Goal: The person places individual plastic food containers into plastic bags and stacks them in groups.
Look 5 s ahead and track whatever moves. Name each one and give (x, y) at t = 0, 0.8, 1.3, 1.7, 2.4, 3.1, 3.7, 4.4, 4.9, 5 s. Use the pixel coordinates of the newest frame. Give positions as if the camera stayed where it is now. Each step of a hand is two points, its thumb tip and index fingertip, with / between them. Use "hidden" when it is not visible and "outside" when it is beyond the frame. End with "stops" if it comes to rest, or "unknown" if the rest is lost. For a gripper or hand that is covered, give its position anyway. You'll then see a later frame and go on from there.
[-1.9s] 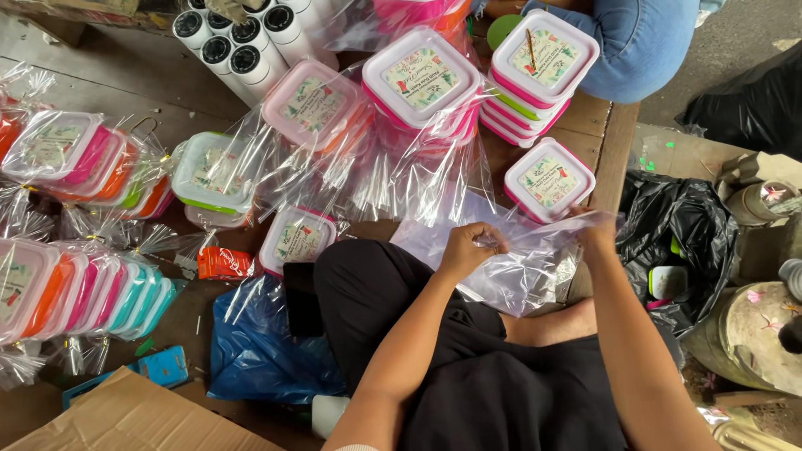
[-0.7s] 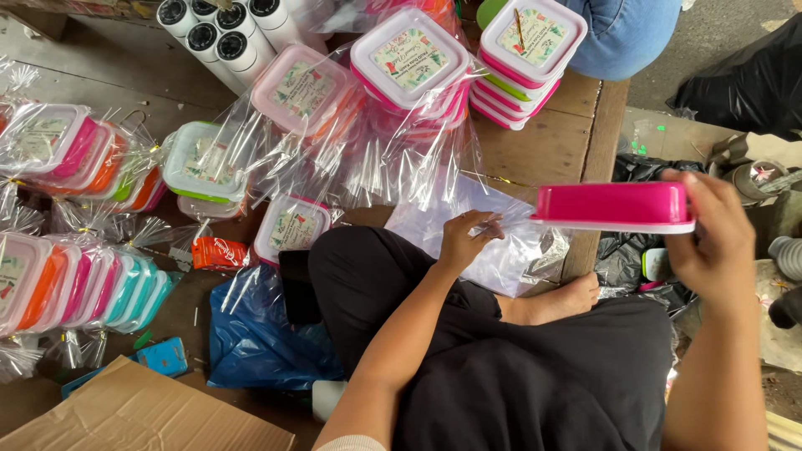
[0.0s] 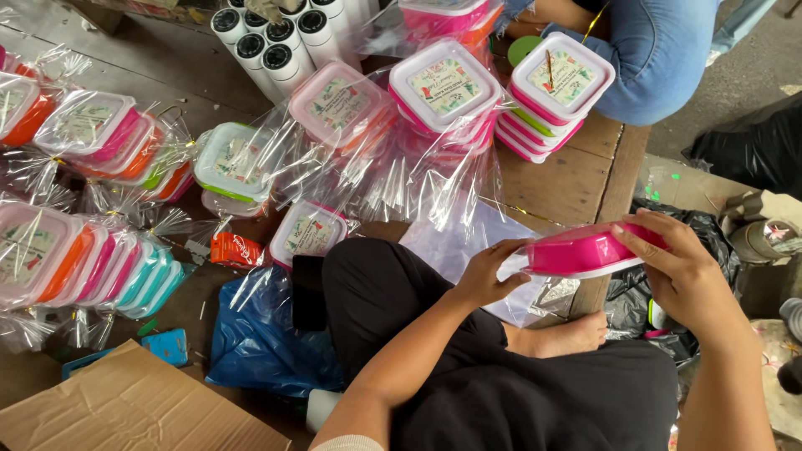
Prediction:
pink food container with white lid: (593, 252) (637, 267) (636, 308) (612, 315) (593, 315) (566, 316) (575, 318) (573, 343) (578, 316) (573, 316)
clear plastic bag: (533, 261) (562, 274) (585, 310) (596, 321) (588, 321) (582, 318) (592, 310) (582, 335) (607, 320) (607, 320)
left hand: (530, 275)/(530, 241) (569, 292)/(581, 245) (582, 332)/(613, 276) (583, 327)/(592, 268) (536, 305)/(555, 266) (522, 282)/(537, 282) (532, 292)/(545, 290) (558, 330)/(560, 302) (539, 304)/(535, 302) (545, 304)/(543, 309)
right hand: (651, 253)/(618, 231) (719, 269)/(687, 244) (714, 323)/(691, 291) (682, 367)/(680, 311) (661, 360)/(693, 337) (592, 345)/(573, 296) (634, 299)/(626, 300) (633, 336)/(618, 316) (601, 341)/(608, 294) (610, 337)/(594, 308)

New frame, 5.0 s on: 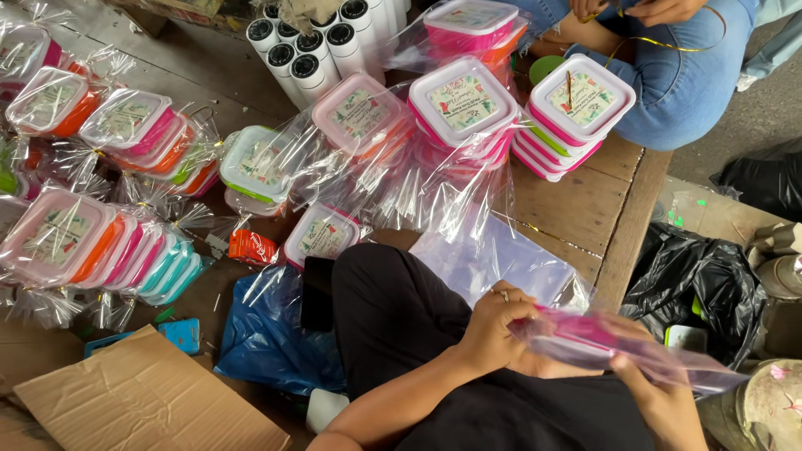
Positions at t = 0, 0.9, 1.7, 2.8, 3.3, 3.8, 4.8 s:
pink food container with white lid: (579, 338) (555, 328) (312, 81) (335, 99) stops
clear plastic bag: (614, 345) (589, 343) (270, 87) (317, 127) stops
stack of unwrapped pink and green containers: (573, 115) (573, 115) (573, 115) (573, 118) (605, 200) (586, 201) (586, 201)
gold twist tie: (569, 90) (569, 90) (569, 90) (569, 90) (569, 90) (592, 170) hidden
left hand: (550, 323)/(547, 329) (533, 331)/(526, 323) (304, 152)/(300, 140) (464, 271)/(474, 267) (472, 279)/(471, 278) stops
right hand: (614, 362)/(600, 332) (598, 345)/(591, 345) (629, 321)/(623, 309) (555, 178)/(561, 184) (595, 253)/(594, 255) (597, 181)/(607, 171) (545, 135)/(548, 129)

